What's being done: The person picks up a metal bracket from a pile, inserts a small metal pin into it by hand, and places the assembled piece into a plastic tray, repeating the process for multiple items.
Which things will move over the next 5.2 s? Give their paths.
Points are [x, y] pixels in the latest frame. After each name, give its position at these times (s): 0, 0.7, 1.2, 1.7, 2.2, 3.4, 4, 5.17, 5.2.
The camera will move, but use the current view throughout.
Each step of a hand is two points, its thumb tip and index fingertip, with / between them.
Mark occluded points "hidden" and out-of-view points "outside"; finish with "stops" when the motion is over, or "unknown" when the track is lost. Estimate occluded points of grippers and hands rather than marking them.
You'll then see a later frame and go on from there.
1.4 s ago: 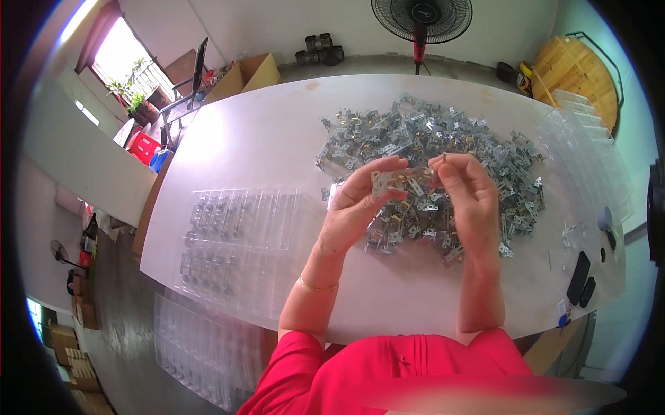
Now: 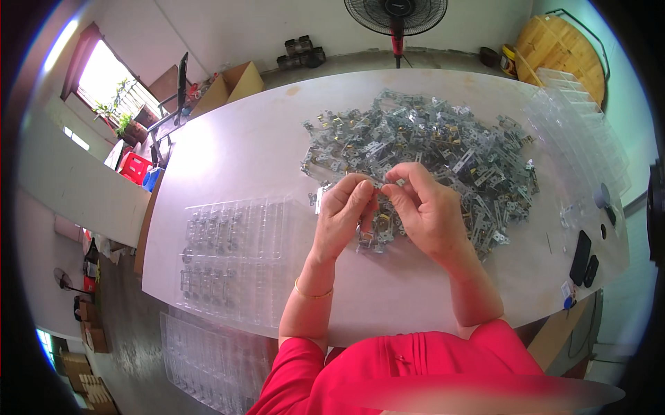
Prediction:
silver metal bracket: [374, 193] [379, 189] [364, 186] [372, 189] [390, 194] [396, 189] [374, 174] [397, 188] [399, 191]
small thin metal pin: hidden [396, 164] [383, 176] [387, 182] hidden hidden hidden [406, 161] [405, 162]
left hand: [362, 180]/[374, 187] [366, 180]/[382, 192] [346, 175]/[367, 188] [359, 185]/[372, 191] [385, 203]/[384, 200] [383, 197]/[393, 187] [368, 184]/[369, 163] [382, 196]/[386, 175] [385, 199]/[391, 178]
right hand: [392, 186]/[395, 181] [404, 176]/[405, 169] [393, 183]/[396, 180] [396, 184]/[398, 179] [404, 187]/[396, 186] [409, 168]/[408, 169] [394, 188]/[396, 185] [419, 170]/[419, 162] [419, 168]/[419, 159]

